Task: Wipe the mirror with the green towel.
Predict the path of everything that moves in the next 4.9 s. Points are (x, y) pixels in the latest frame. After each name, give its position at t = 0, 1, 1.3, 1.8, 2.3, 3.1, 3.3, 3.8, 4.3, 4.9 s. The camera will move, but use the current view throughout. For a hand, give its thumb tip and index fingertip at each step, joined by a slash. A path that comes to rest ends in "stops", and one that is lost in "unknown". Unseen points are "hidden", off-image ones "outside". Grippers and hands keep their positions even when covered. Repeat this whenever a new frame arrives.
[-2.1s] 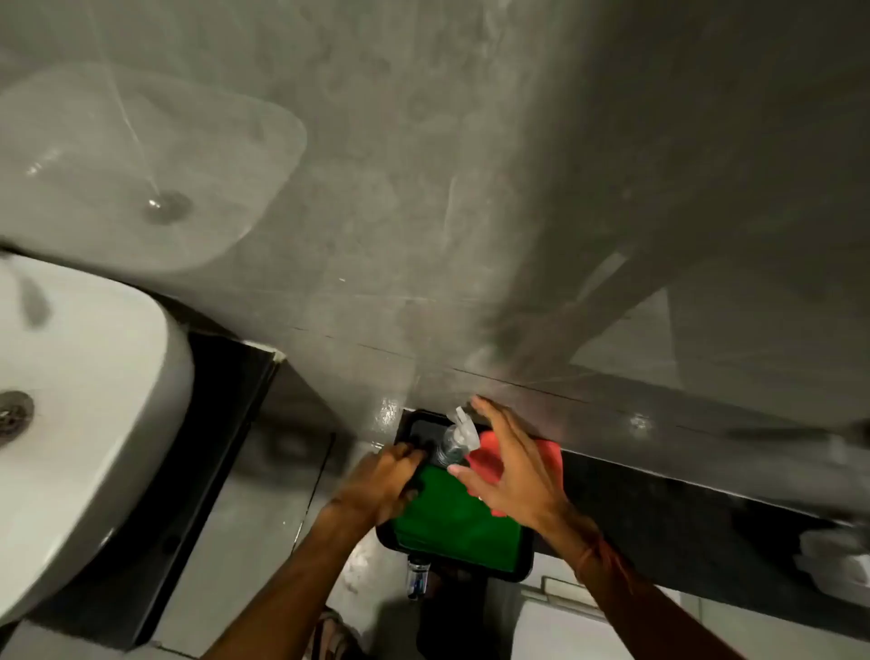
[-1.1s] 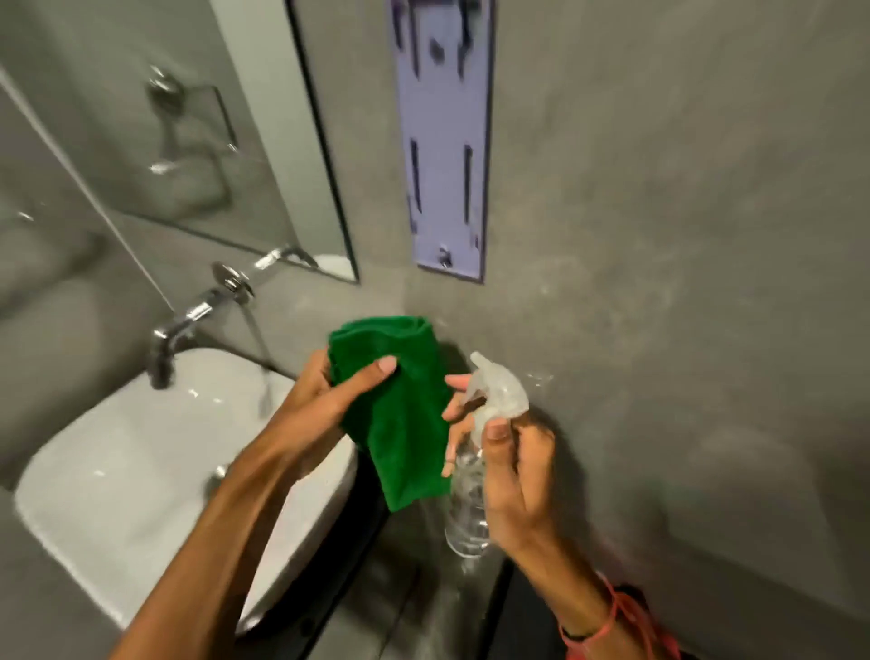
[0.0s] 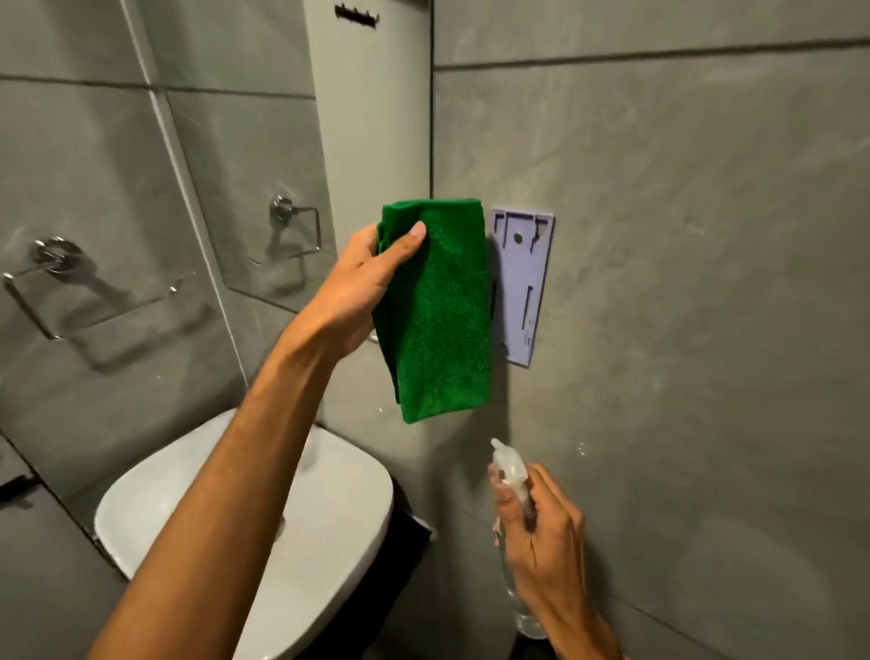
green towel: (439, 309) (475, 491) (468, 451) (325, 98) outside (222, 206) (279, 264) outside (369, 268) outside
clear spray bottle: (517, 531) outside outside stops
left hand: (422, 227)/(439, 229) (456, 441)/(476, 426) (454, 393)/(482, 374) (270, 111)/(330, 59) outside (207, 185)/(182, 176) (263, 244)/(241, 240) outside (379, 266)/(340, 247) outside
right hand: (509, 476)/(491, 472) (560, 632)/(559, 631) (500, 493)/(504, 472) (316, 21)/(357, 27) outside outside outside outside outside outside

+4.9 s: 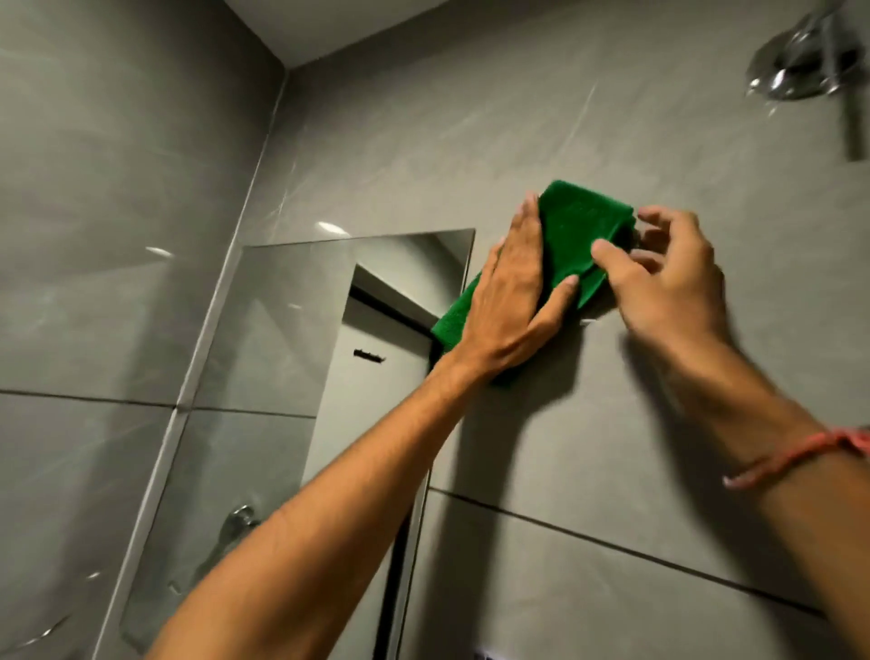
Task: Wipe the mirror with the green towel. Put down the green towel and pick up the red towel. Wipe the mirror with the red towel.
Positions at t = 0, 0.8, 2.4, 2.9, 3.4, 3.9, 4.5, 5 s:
green towel: (551, 265) outside hidden hidden hidden hidden hidden hidden
red towel: hidden hidden hidden outside (396, 350) (395, 262) (179, 503) (404, 383)
left hand: (566, 280)/(523, 207) outside unknown
right hand: (588, 240)/(630, 213) outside unknown

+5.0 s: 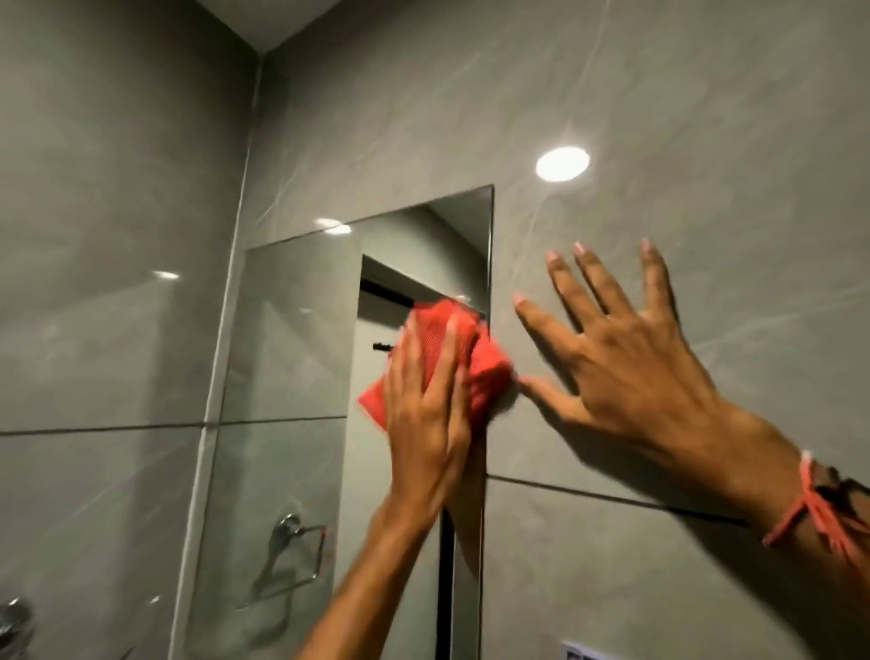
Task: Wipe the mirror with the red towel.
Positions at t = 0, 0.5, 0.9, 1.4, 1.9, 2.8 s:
red towel: (438, 367) (288, 362) (295, 633) (420, 354) (691, 200) outside
left hand: (463, 375)/(452, 321) (286, 366)/(273, 343) (310, 657)/(279, 634) (457, 347)/(394, 324) (613, 286)/(629, 172) outside
right hand: (525, 376)/(530, 290) (517, 377)/(528, 284) (513, 390)/(531, 309) (546, 327)/(562, 244) (788, 118)/(682, 166) outside

